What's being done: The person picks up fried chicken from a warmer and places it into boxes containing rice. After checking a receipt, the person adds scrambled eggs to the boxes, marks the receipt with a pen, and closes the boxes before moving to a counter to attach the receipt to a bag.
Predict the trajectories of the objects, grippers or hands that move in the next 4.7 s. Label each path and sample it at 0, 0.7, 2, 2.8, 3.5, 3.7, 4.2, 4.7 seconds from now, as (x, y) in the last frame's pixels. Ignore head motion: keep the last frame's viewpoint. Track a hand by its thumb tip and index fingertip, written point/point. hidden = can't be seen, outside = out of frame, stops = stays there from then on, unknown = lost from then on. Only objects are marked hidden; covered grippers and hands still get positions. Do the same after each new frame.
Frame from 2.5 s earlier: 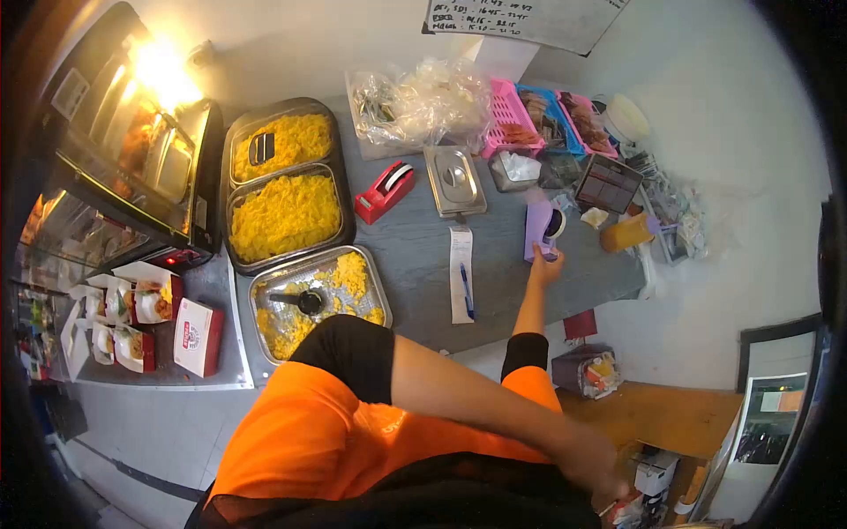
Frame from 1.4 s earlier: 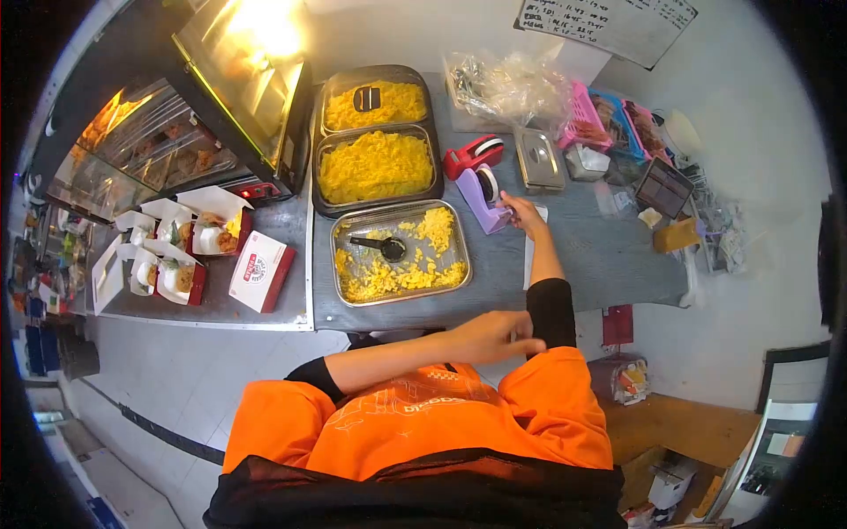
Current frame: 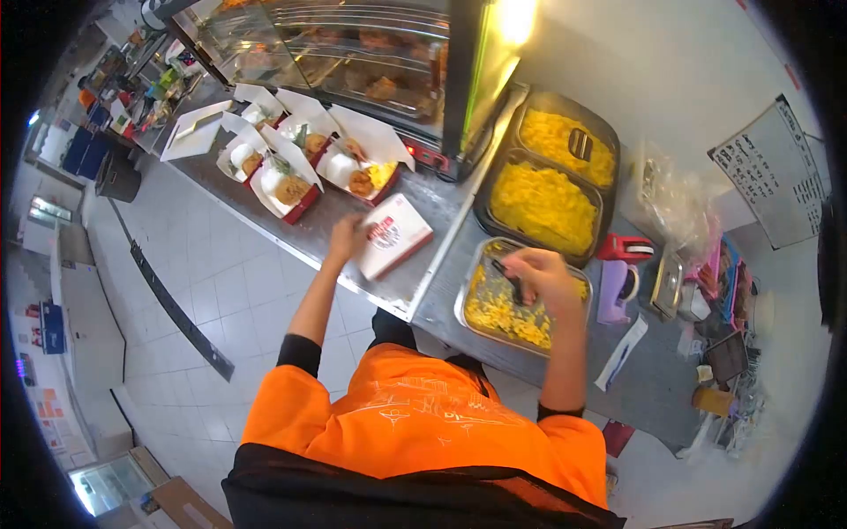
red and white meal box: (392, 235) (410, 247) (446, 247) stops
red and white meal box: (360, 165) (360, 165) (350, 225) (354, 218) (362, 221) (363, 222) (369, 220) (373, 220)
left hand: (372, 227)/(365, 218) (370, 238)/(374, 216) (312, 226)/(322, 230) (326, 204)/(324, 203) (343, 223)/(340, 218) (341, 223)/(340, 220) (345, 222)/(347, 223) (322, 218)/(335, 229)
right hand: (513, 261)/(508, 266) (381, 245)/(421, 220) (378, 216)/(385, 230) (387, 197)/(396, 187) (629, 335)/(627, 331) (592, 333)/(590, 333) (336, 206)/(342, 207) (342, 230)/(379, 194)

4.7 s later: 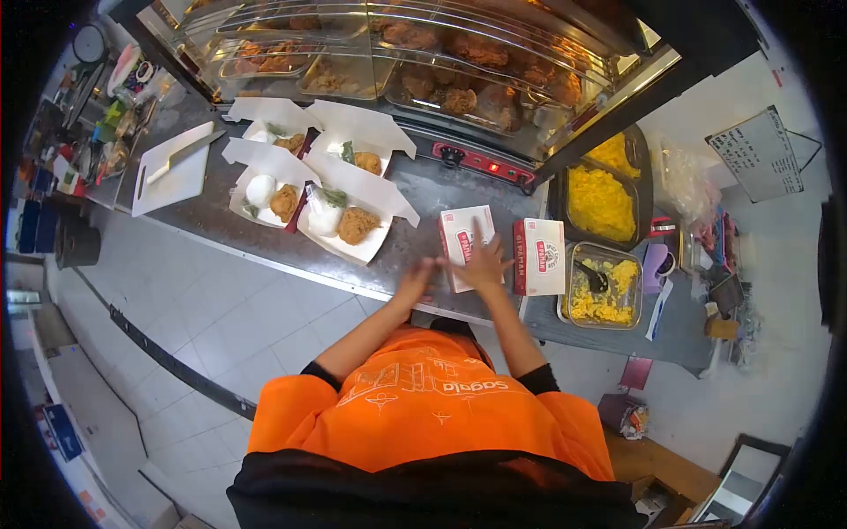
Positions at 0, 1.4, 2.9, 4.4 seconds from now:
red and white meal box: (470, 246) (539, 252) stops
red and white meal box: (345, 222) (426, 258) (435, 245) (449, 252)
left hand: (431, 259)/(428, 262) (385, 261)/(384, 266) (434, 251)/(420, 248) (375, 220)/(369, 197)
right hand: (443, 264)/(480, 220) (454, 267)/(464, 264) (663, 293)/(656, 290) (445, 258)/(474, 214)

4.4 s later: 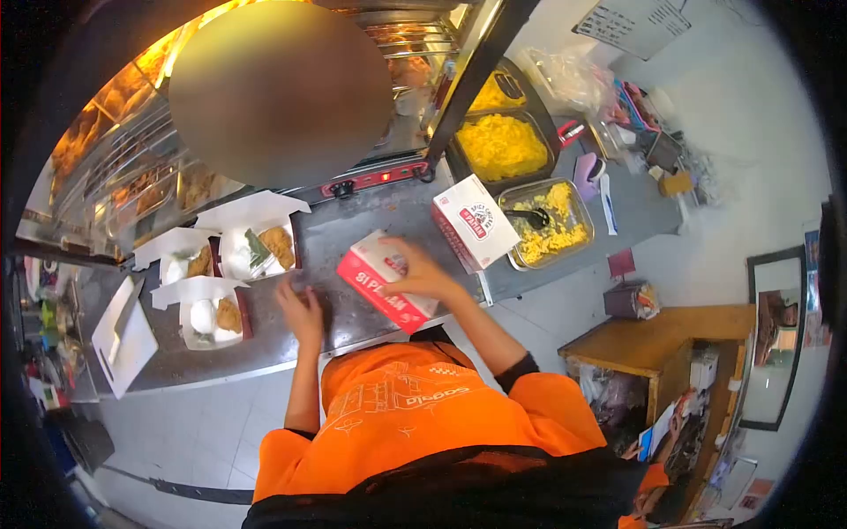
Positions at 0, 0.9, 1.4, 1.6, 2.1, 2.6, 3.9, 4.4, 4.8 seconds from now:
red and white meal box: (388, 280) (488, 206) (488, 206) (488, 206) (488, 206) (488, 206) (488, 206) (488, 206) hidden
red and white meal box: (258, 246) (347, 274) (360, 282) (359, 275) (370, 271) (411, 251) (422, 264) (599, 352) hidden
left hand: (309, 290)/(292, 274) (330, 312)/(325, 306) (320, 298)/(319, 297) (324, 268)/(316, 256) (341, 275)/(322, 259) (424, 264)/(382, 260) (396, 274)/(391, 263) (651, 305)/(650, 289) (684, 354)/(686, 353)
right hand: (387, 291)/(389, 235) (350, 255)/(363, 220) (400, 274)/(406, 266) (381, 251)/(388, 245) (462, 248)/(476, 236) (602, 185)/(595, 184) (435, 291)/(446, 284) (597, 399)/(588, 404) (613, 405)/(604, 409)

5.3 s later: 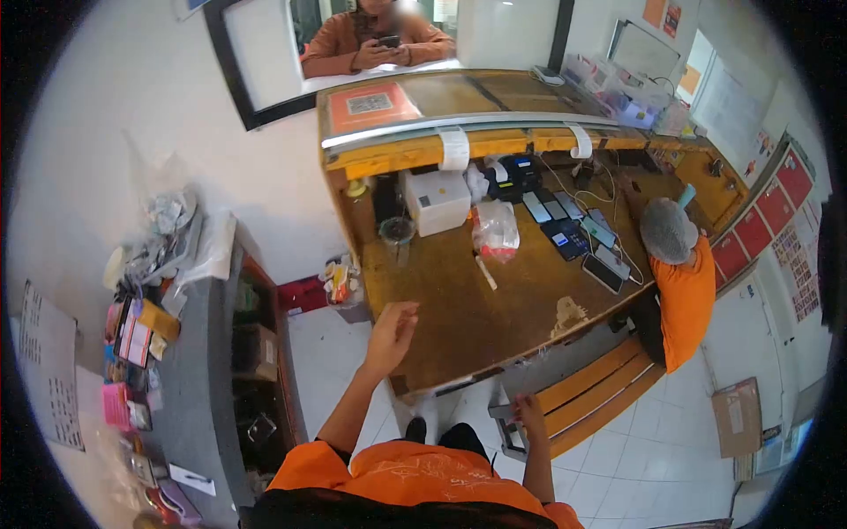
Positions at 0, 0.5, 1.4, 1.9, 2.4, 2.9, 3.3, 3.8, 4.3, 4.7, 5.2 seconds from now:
clear plastic bag with packed meal: (495, 230) (495, 230) (495, 230) (503, 225) (525, 231) (475, 277) (453, 295) (455, 294) (463, 272) stops
white printed receipt: (581, 140) (581, 140) (581, 140) (581, 140) (581, 140) (581, 140) (554, 163) (544, 162) (534, 144) (492, 146) (490, 145)
left hand: (413, 319)/(413, 306) (461, 133)/(453, 117) (451, 135)/(443, 126) (483, 210)/(469, 207) (522, 256)/(500, 238) (473, 283)/(462, 279) (442, 300)/(435, 298) (444, 301)/(435, 299) (535, 132)/(532, 114) (497, 129)/(487, 118) (530, 200)/(526, 186)
right hand: (518, 396)/(514, 402) (533, 237)/(530, 244) (564, 154)/(569, 156) (501, 224)/(502, 214) (556, 256)/(559, 242) (593, 156)/(602, 152) (556, 164)/(556, 144) (551, 164)/(549, 144) (532, 127)/(525, 121) (534, 177)/(538, 173) (514, 210)/(515, 208)

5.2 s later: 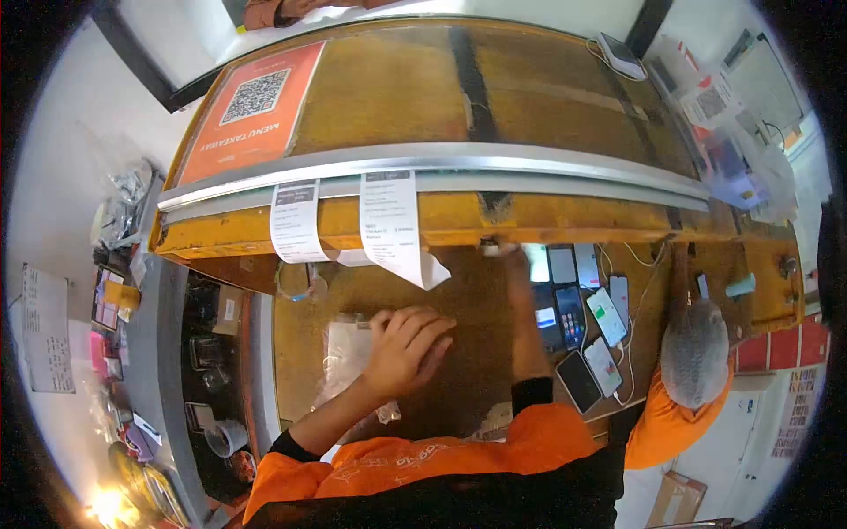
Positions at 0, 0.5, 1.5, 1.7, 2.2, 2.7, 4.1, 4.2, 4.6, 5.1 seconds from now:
long receipt with QR code: hidden (426, 380) (334, 398) (371, 418) (340, 424) (348, 410) (351, 449) (337, 455) (207, 397) (192, 387)
short white receipt slip: hidden hidden hidden hidden hidden hidden (329, 438) (308, 440) (297, 79) (339, 81)
white printed order slip: hidden hidden hidden hidden hidden hidden (406, 444) (394, 447) (242, 391) (204, 362)
left hand: (446, 347)/(449, 323) (421, 349)/(435, 336) (234, 346)/(315, 323) (388, 437)/(394, 409) (308, 412)/(337, 376) (387, 429)/(386, 388) (396, 441)/(404, 432) (385, 447)/(391, 436) (258, 430)/(221, 347) (200, 394)/(184, 321)
right hand: (498, 253)/(506, 244) (435, 388)/(438, 374) (405, 441)/(404, 430) (402, 432)/(400, 419) (385, 429)/(379, 426) (400, 405)/(406, 392) (362, 398)/(361, 355) (333, 394)/(324, 357) (290, 73)/(313, 24) (345, 85)/(350, 66)

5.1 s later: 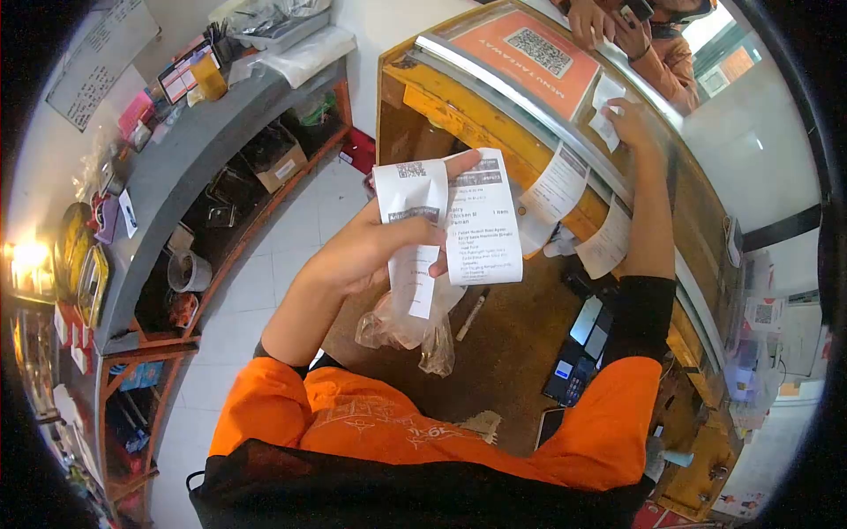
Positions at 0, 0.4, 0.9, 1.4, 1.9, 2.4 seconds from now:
long receipt with QR code: (413, 225) (435, 245) (469, 262) (520, 276) (585, 324) (632, 307)
short white receipt slip: (607, 110) (606, 115) (635, 87) hidden hidden hidden
white printed order slip: (482, 218) (504, 225) (537, 238) (534, 353) (544, 392) (569, 376)
left hand: (442, 242)/(474, 163) (476, 218)/(497, 179) (490, 228)/(529, 217) (544, 317)/(546, 294) (601, 347)/(605, 336) (672, 262)/(680, 254)
right hand: (602, 113)/(611, 103) (605, 110)/(608, 106) (546, 256)/(555, 239) (548, 326)/(542, 323) (559, 359)/(552, 355) (597, 344)/(585, 343)

